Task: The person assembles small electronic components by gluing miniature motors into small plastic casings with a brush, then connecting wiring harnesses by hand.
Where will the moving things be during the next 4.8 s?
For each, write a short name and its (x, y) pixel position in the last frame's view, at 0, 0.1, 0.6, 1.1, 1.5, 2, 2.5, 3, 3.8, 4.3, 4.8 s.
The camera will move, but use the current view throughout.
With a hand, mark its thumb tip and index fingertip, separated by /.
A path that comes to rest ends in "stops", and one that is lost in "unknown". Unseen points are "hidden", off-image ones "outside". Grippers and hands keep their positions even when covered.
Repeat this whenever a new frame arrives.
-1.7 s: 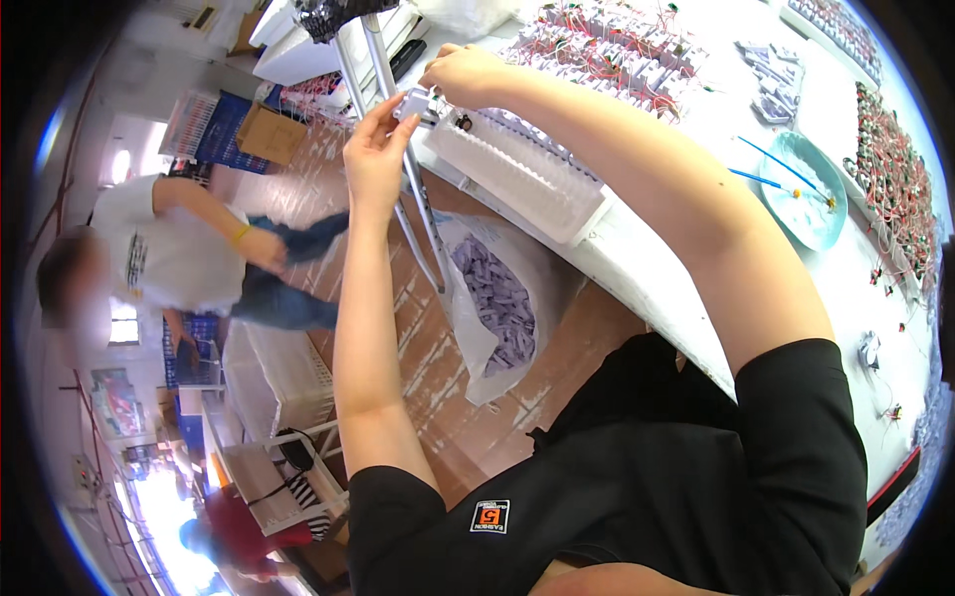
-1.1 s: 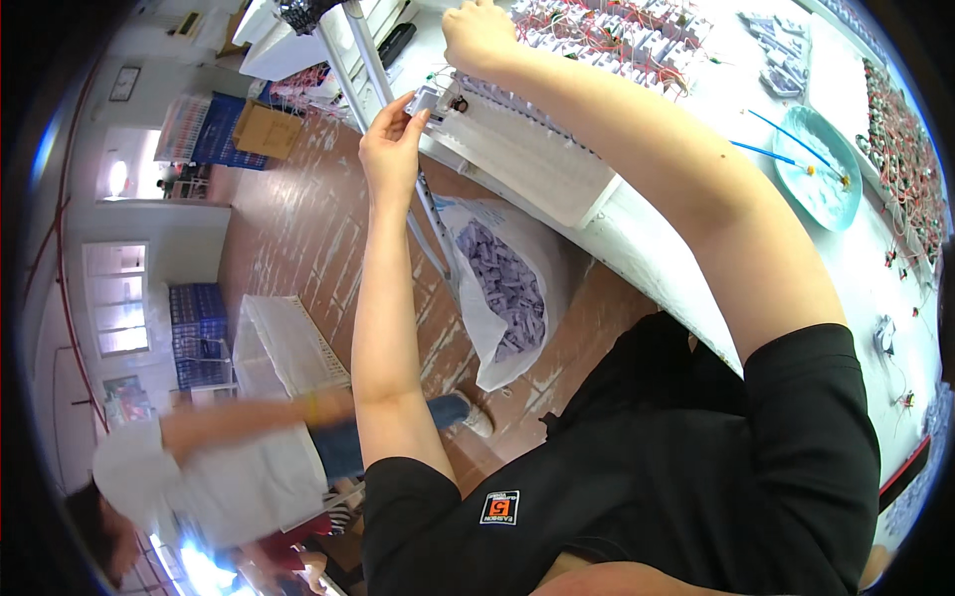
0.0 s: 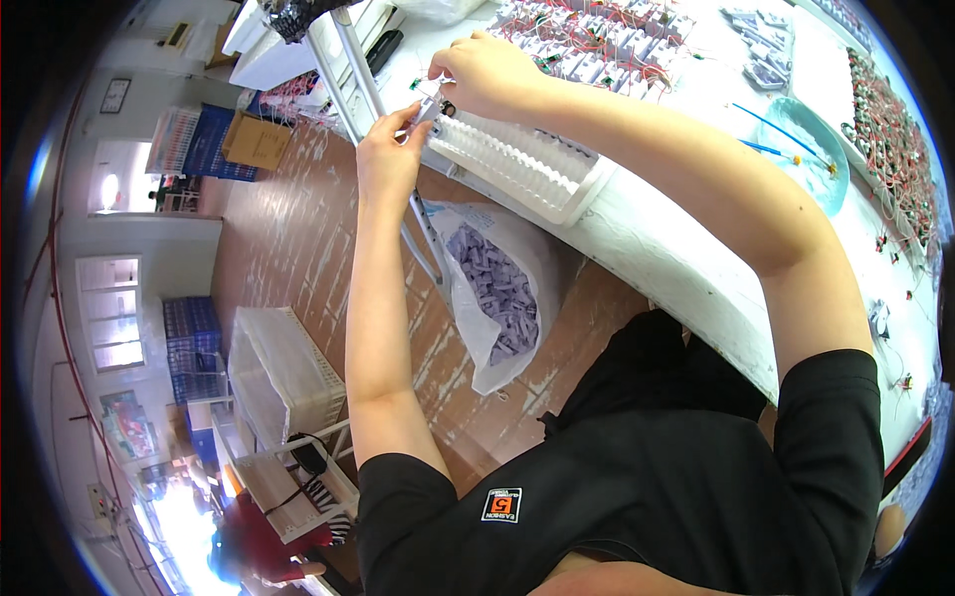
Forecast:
left hand: (427, 124)/(417, 107) (428, 126)/(416, 109) (425, 124)/(414, 107) (419, 122)/(410, 103) (411, 113)/(400, 91) (416, 123)/(405, 100) (428, 124)/(416, 104) (427, 128)/(413, 110) (431, 127)/(417, 120) (438, 129)/(414, 119) (405, 115)/(396, 104)
right hand: (449, 90)/(438, 75) (449, 89)/(438, 75) (555, 166)/(533, 151) (666, 280)/(652, 262) (692, 283)/(685, 265) (705, 279)/(698, 257) (717, 288)/(707, 265) (723, 297)/(714, 275) (703, 361)/(687, 345) (705, 365)/(691, 346) (692, 372)/(675, 361)

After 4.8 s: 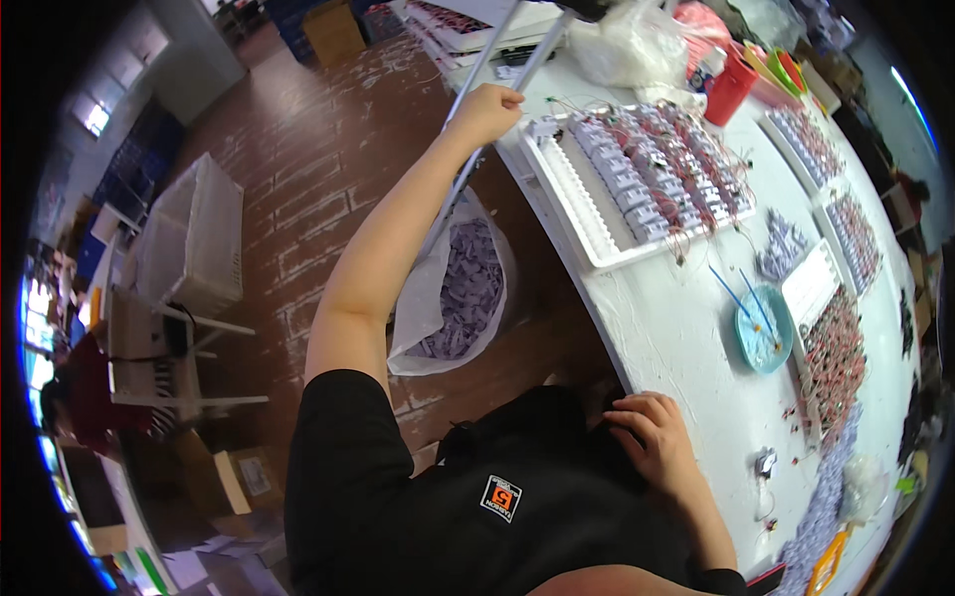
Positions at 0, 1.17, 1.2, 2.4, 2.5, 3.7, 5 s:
left hand: (519, 114)/(516, 101) (468, 115)/(475, 107) (442, 121)/(452, 111) (555, 393)/(569, 380) (559, 397)/(572, 385) (572, 386)/(582, 375) (641, 432)/(659, 428)
right hand: (616, 432)/(610, 416) (621, 425)/(621, 406) (621, 425)/(622, 406) (632, 410)/(629, 398) (633, 411)/(628, 398) (636, 416)/(631, 403) (572, 588)/(591, 544)

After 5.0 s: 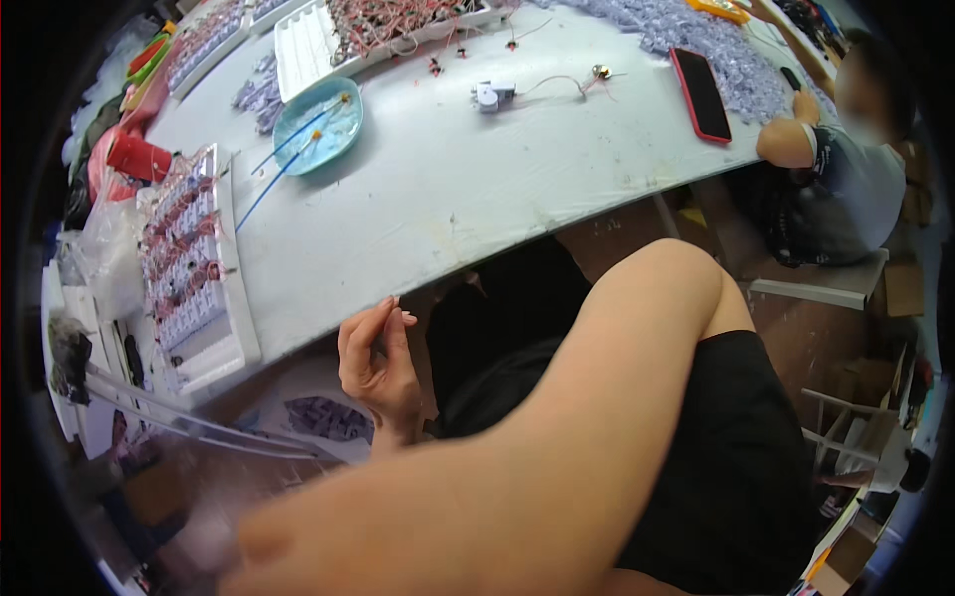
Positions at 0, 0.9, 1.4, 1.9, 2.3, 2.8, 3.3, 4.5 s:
assembled lavender motor casing with wires: (491, 95) (505, 103) (456, 103) (448, 102) (453, 142) (477, 152) (442, 199) (253, 273)
left hand: (398, 315)/(387, 300) (480, 114)/(482, 101) (457, 115)/(459, 104) (439, 109)/(443, 94) (468, 147)/(474, 131) (434, 141)/(449, 148) (434, 218)/(427, 192) (258, 293)/(244, 275)
right hand: outside/(314, 590) (543, 94)/(516, 80) (460, 110)/(462, 107) (470, 109)/(470, 104) (474, 150)/(478, 143) (494, 152)/(486, 136) (465, 206)/(449, 175) (368, 216)/(348, 195)

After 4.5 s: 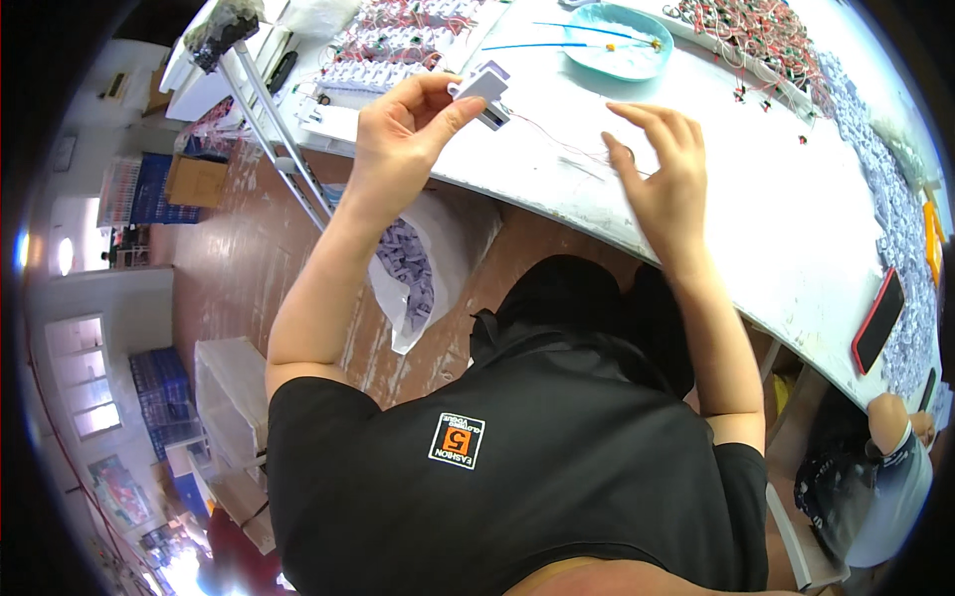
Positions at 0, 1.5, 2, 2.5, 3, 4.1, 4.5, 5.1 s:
assembled lavender motor casing with wires: (482, 91) (293, 155) (277, 137) (256, 92) (260, 97) (279, 95) (260, 95) (302, 99)
left hand: (472, 109)/(471, 85) (288, 164)/(287, 160) (266, 148)/(265, 145) (237, 105)/(241, 100) (248, 110)/(247, 105) (265, 110)/(262, 107) (261, 102)/(258, 100) (301, 105)/(287, 101)
right hand: (610, 141)/(610, 112) (335, 94)/(325, 87) (340, 95)/(343, 86) (337, 91)/(342, 80) (337, 93)/(336, 89) (341, 90)/(339, 86) (341, 74)/(309, 67) (328, 64)/(334, 57)

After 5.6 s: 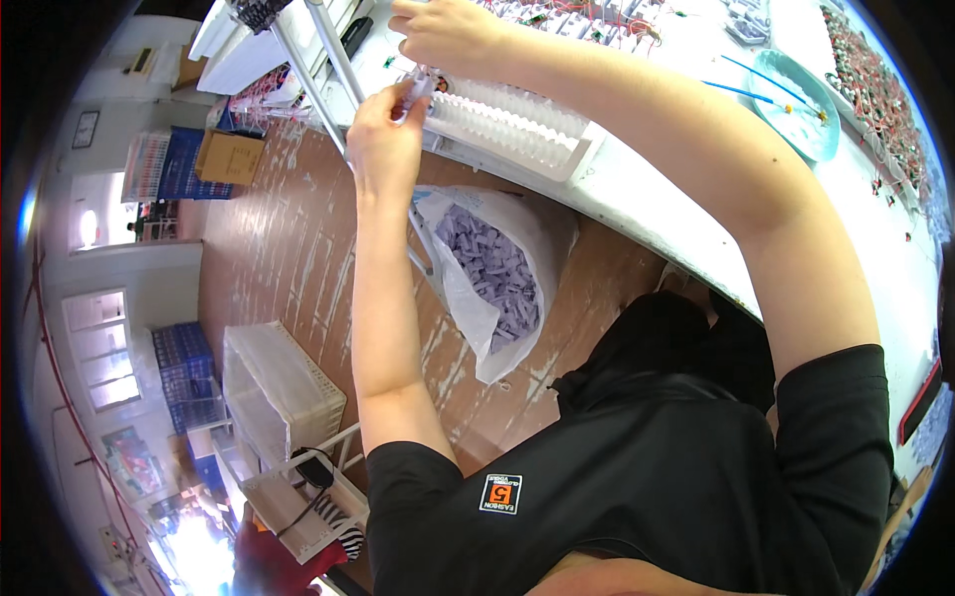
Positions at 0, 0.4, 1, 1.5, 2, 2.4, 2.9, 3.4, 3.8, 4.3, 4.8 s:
left hand: (424, 101)/(408, 87) (420, 104)/(405, 88) (415, 108)/(403, 96) (422, 104)/(410, 86) (413, 107)/(392, 93) (414, 103)/(399, 96) (502, 147)/(484, 134) (422, 93)/(395, 95) (389, 91)/(375, 89) (875, 326)/(892, 324) (860, 303)/(867, 302)
right hand: (419, 61)/(425, 56) (423, 69)/(429, 62) (405, 72)/(412, 67) (413, 57)/(409, 53) (668, 317)/(664, 303) (761, 370)/(757, 357) (818, 369)/(822, 359) (824, 362)/(826, 354) (826, 361)/(831, 352) (915, 340)/(918, 330) unknown

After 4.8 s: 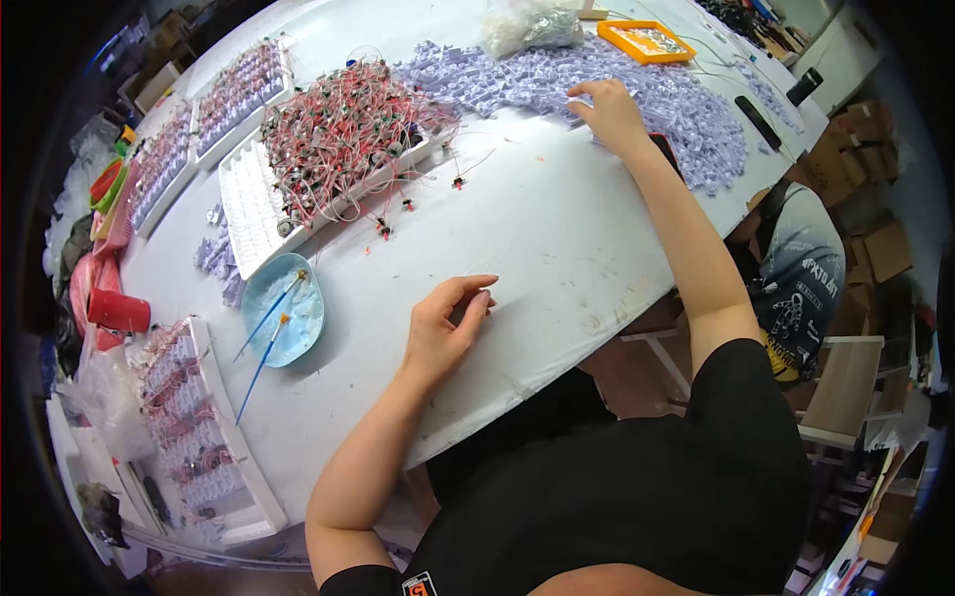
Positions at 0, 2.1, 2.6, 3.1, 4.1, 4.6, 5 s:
lavender plastic casing half: hidden hidden (714, 194) (471, 228) (449, 244) stops
lavender plastic casing half: hidden hidden hidden hidden (701, 183) (714, 181) (490, 201)
left hand: (482, 299)/(490, 283) (464, 308)/(474, 276) (465, 304)/(470, 274) (459, 288)/(457, 264) (417, 278)/(414, 253) stops
right hand: (570, 104)/(571, 95) (701, 192)/(710, 192) (707, 198)/(718, 197) (474, 248)/(485, 236) (692, 182)/(700, 173) (702, 179)/(710, 170) (511, 206)/(503, 186)

